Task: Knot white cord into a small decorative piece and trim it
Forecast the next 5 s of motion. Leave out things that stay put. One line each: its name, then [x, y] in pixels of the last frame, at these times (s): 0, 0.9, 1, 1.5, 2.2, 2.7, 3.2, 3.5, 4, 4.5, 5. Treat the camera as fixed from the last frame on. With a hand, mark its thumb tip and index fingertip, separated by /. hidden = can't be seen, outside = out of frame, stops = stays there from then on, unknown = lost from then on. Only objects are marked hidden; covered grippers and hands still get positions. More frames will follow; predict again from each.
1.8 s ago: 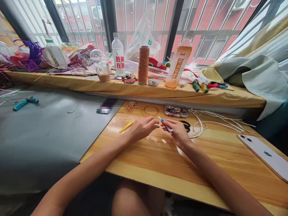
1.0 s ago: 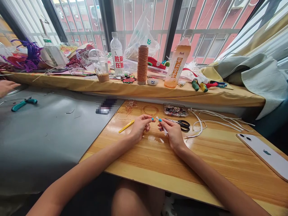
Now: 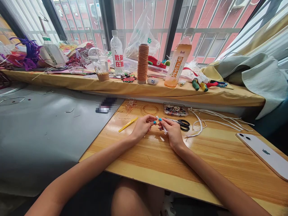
short white cord piece tied with thread: [162, 125] [160, 125] [160, 125] [158, 124] [159, 125] [160, 125] [161, 125] [160, 123] [160, 128] [159, 131] [160, 131]
left hand: [157, 123]/[158, 121] [157, 124]/[158, 123] [157, 124]/[159, 123] [156, 123]/[158, 122] [156, 123]/[158, 123] [156, 124]/[159, 121] [159, 124]/[160, 121] [158, 126]/[157, 121] [155, 127]/[153, 122] [157, 126]/[160, 127] [159, 127]/[159, 130]
right hand: [160, 119]/[158, 121] [158, 120]/[157, 121] [158, 120]/[158, 121] [158, 121]/[156, 120] [159, 121]/[157, 121] [161, 121]/[159, 121] [161, 121]/[159, 121] [163, 119]/[161, 119] stops

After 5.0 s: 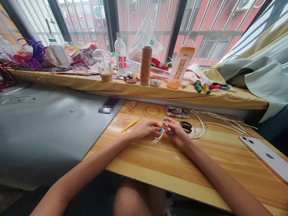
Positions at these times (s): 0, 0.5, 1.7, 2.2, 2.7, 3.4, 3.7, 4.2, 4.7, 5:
short white cord piece tied with thread: [162, 132] [157, 126] [161, 125] [158, 127] [156, 125] [170, 125] [158, 118] [151, 111] stops
black-handled scissors: [185, 127] [185, 127] [185, 127] [185, 127] [185, 127] [185, 127] [185, 127] [180, 127] [171, 124] [168, 126]
left hand: [162, 129]/[162, 132] [160, 121]/[160, 127] [159, 118]/[159, 121] [157, 119]/[157, 122] [156, 117]/[156, 121] [164, 124]/[167, 122] [160, 122]/[158, 123] [152, 112]/[155, 114] [153, 113]/[154, 117] [153, 115]/[155, 119]
right hand: [165, 121]/[165, 120] [163, 125]/[159, 122] [166, 121]/[166, 118] [163, 121]/[163, 123] [163, 121]/[165, 124] [179, 114]/[182, 121] [176, 117]/[173, 117] [182, 128]/[182, 124] [165, 125]/[160, 120] [163, 125]/[158, 125]

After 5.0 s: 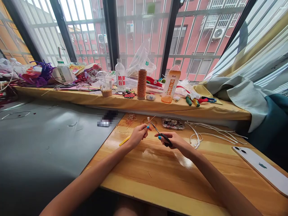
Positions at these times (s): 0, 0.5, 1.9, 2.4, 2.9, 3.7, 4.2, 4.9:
short white cord piece tied with thread: [148, 124] [150, 126] [152, 128] [147, 125] [153, 133] [159, 133] [159, 134] [163, 135]
black-handled scissors: [163, 137] [163, 138] [162, 140] [168, 131] [174, 135] stops
left hand: [149, 127]/[151, 131] [150, 129]/[152, 133] [150, 131]/[152, 135] [150, 129]/[149, 131] [158, 136]/[151, 140] [154, 136]/[155, 137] [152, 141]/[151, 143] [156, 143]/[156, 144]
right hand: [158, 137]/[155, 137] [157, 139]/[157, 140] [158, 136]/[156, 143] [169, 136]/[168, 126] [148, 146]/[153, 151] [165, 133]/[164, 136] [163, 131]/[163, 135] [169, 130]/[171, 132]

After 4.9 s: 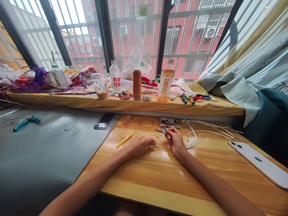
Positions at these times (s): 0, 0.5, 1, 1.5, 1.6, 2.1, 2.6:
short white cord piece tied with thread: [160, 134] [163, 135] [164, 137] [159, 145] [159, 146] [162, 145] [158, 142]
left hand: [153, 142]/[153, 144] [155, 148]/[152, 151] [155, 149]/[150, 152] [158, 155]/[151, 155] [157, 153]/[149, 154] [152, 136]/[147, 141] [150, 126]/[146, 130]
right hand: [165, 129]/[168, 131] [167, 127]/[168, 129] [166, 127]/[167, 129] [156, 132]/[157, 133] [155, 134]/[155, 134] [158, 128]/[155, 127] [163, 122]/[162, 121]

